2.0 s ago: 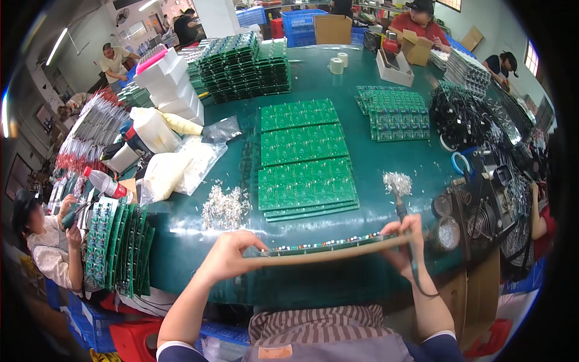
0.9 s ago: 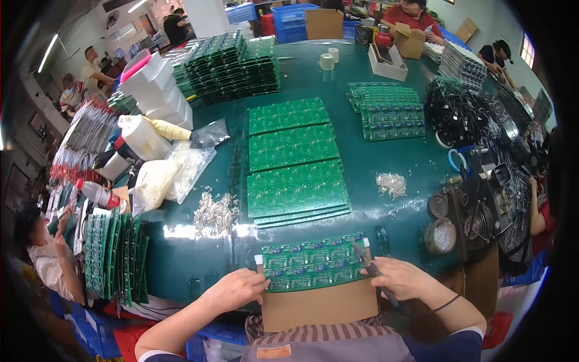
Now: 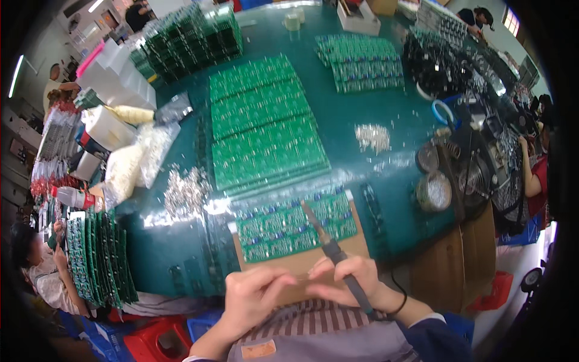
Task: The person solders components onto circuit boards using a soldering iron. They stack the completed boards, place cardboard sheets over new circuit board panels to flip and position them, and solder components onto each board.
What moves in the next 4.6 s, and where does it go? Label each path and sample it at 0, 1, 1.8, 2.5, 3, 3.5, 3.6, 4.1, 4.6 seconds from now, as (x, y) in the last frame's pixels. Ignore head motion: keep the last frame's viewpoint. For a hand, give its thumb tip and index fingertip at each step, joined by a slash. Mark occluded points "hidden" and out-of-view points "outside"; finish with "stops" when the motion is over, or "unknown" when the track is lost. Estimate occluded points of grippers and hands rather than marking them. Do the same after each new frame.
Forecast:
soldering iron: (336, 255) (395, 255) (387, 258) (384, 262) (365, 267) (373, 267) (365, 270) (342, 275) (341, 275)
thin solder wire: (300, 278) hidden (342, 239) (339, 244) (323, 244) (314, 247) (312, 248) (302, 250) hidden
left hand: (288, 277)/(289, 273) (331, 243)/(334, 240) (331, 242)/(334, 239) (328, 248)/(330, 245) (310, 252)/(316, 246) (310, 259)/(317, 248) (308, 260)/(314, 250) (293, 257)/(296, 252) (292, 257)/(295, 252)
right hand: (310, 291)/(334, 273) (392, 260)/(399, 241) (386, 266)/(392, 252) (383, 272)/(392, 257) (363, 274)/(370, 262) (373, 273)/(380, 262) (366, 278)/(373, 267) (341, 281)/(347, 272) (340, 280)/(346, 272)

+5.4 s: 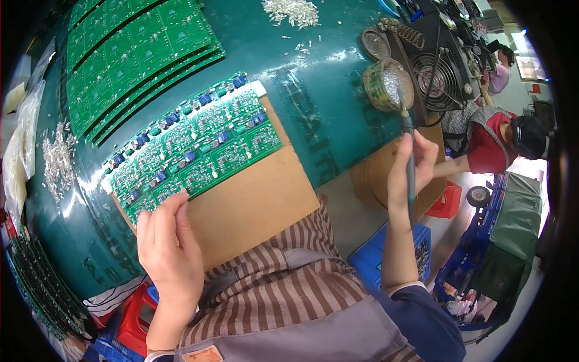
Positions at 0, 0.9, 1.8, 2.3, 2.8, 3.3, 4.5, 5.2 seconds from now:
soldering iron: (409, 136) (240, 233) (209, 251) (205, 252) (231, 238) (410, 133) (180, 172) (197, 177)
thin solder wire: hidden (177, 205) (154, 221) (158, 217) (159, 218) hidden hidden hidden
left hand: (184, 207)/(181, 200) (171, 218)/(166, 216) (152, 236)/(147, 232) (158, 238)/(152, 231) (158, 238)/(152, 227) (141, 236)/(138, 228) (171, 236)/(164, 227) (185, 249)/(179, 236)
right hand: (405, 139)/(412, 134) (246, 238)/(243, 227) (215, 254)/(210, 246) (213, 257)/(210, 248) (240, 247)/(241, 235) (407, 134)/(412, 131) (192, 223)/(188, 215) (204, 230)/(205, 217)

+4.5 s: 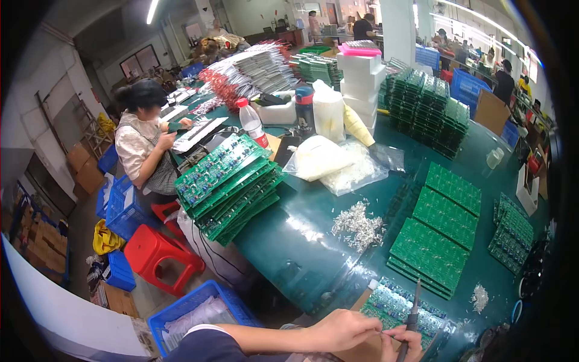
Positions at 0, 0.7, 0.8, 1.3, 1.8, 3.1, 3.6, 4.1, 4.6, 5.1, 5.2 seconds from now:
soldering iron: (412, 323) (414, 330) (414, 329) (422, 331) (423, 333) (412, 332) (399, 326) (401, 344) (401, 337) (387, 336) (386, 335)
thin solder wire: hidden hidden hidden hidden hidden hidden hidden hidden (360, 300) (373, 300) (373, 300)
left hand: (373, 333)/(375, 327) (378, 343)/(380, 337) (377, 343)/(380, 338) (382, 344)/(384, 340) (384, 345)/(385, 340) (369, 341)/(368, 337) (351, 333)/(351, 328) (351, 330)/(358, 326) (361, 301)/(363, 298) stops
right hand: (380, 338)/(396, 336) (381, 345)/(399, 342) (382, 345)/(398, 342) (391, 344)/(406, 343) (392, 348)/(407, 343) (381, 346)/(397, 342) (367, 340)/(382, 336) (378, 351)/(387, 347) (399, 339)/(407, 327) (382, 339)/(393, 334) (381, 338)/(391, 333)

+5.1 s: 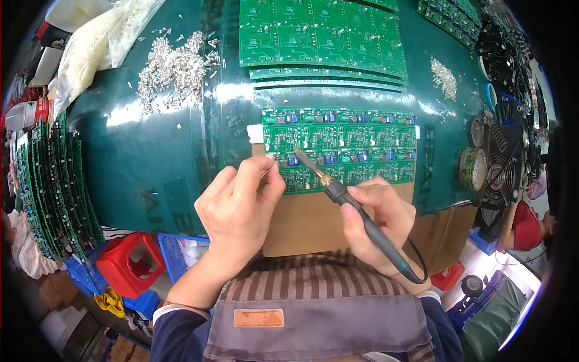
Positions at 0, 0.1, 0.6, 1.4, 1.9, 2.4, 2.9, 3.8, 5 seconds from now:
soldering iron: (346, 201) (344, 200) (342, 201) (379, 201) (378, 199) (403, 200) (403, 199) (424, 199) (438, 191)
thin solder wire: (280, 156) (281, 155) (287, 154) (323, 154) (325, 153) hidden hidden hidden (403, 151)
left hand: (269, 166)/(267, 165) (269, 166)/(268, 167) (269, 167)/(272, 161) (308, 167)/(313, 159) (308, 169)/(313, 162) (338, 165)/(344, 159) (337, 162)/(344, 157) (361, 159)/(369, 155) (387, 157)/(394, 155)
right hand: (342, 207)/(353, 193) (340, 207)/(350, 194) (339, 208)/(350, 194) (374, 209)/(385, 195) (373, 209)/(385, 194) (397, 206)/(408, 193) (398, 206)/(410, 192) (419, 205)/(431, 194) (435, 198)/(443, 186)

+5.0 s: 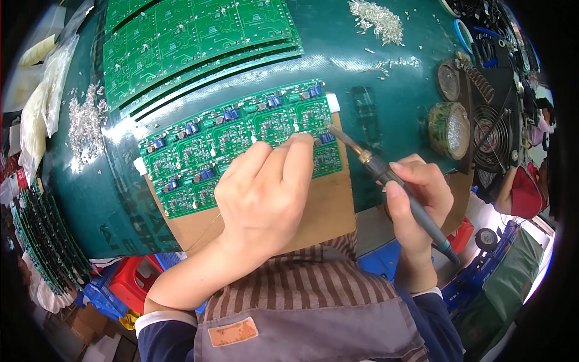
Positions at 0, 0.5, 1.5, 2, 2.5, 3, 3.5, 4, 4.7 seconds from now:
soldering iron: (387, 177) (392, 175) (436, 172) (433, 187) (357, 103) outside outside outside outside
brown cardboard sheet: (255, 190) (255, 190) (255, 190) (255, 190) (255, 190) (258, 181) (242, 133) (206, 36) outside
green circuit board panel: (242, 147) (242, 147) (262, 202) (275, 207) (252, 186) outside outside outside outside
thin solder wire: (318, 134) hidden hidden hidden (188, 228) hidden hidden hidden hidden
left hand: (297, 147)/(301, 144) (300, 148)/(305, 143) (182, 222)/(166, 224) (190, 220)/(186, 218) (203, 233)/(181, 211) (187, 245)/(178, 207) (152, 170)/(144, 162) (120, 138)/(123, 119) (120, 46)/(109, 35)
right hand: (383, 187)/(393, 170) (391, 182)/(398, 161) (358, 181)/(420, 170) (364, 190)/(414, 191) (323, 168)/(338, 143) outside outside outside outside

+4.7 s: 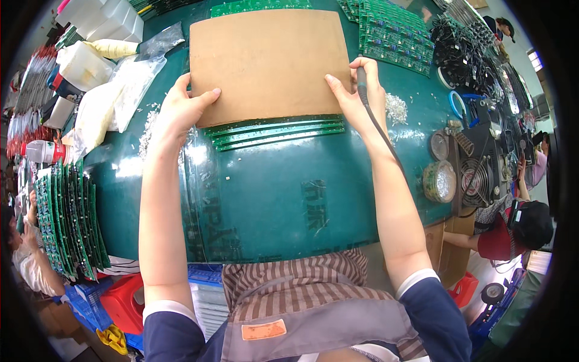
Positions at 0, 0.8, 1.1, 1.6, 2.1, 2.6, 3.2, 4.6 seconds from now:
soldering iron: (361, 77) (361, 76) (385, 83) (396, 181) (377, 216) (407, 231) (385, 267) (361, 271)
brown cardboard sheet: (270, 67) (269, 74) (272, 71) (301, 232) (296, 236) stops
thin solder wire: hidden hidden hidden (227, 234) hidden hidden (348, 233) (325, 235)
left hand: (219, 89)/(202, 74) (219, 96)/(199, 82) (212, 106)/(204, 90) (228, 227)/(221, 225) (227, 273)/(237, 236) (270, 261)/(304, 240) (330, 236)/(337, 235) (308, 242)/(316, 237)
right hand: (328, 78)/(354, 65) (322, 80)/(347, 68) (337, 87)/(372, 72) (364, 217)/(388, 197) (370, 244)/(373, 235) (417, 262)/(393, 233) (381, 274)/(389, 258) (360, 275)/(367, 264)

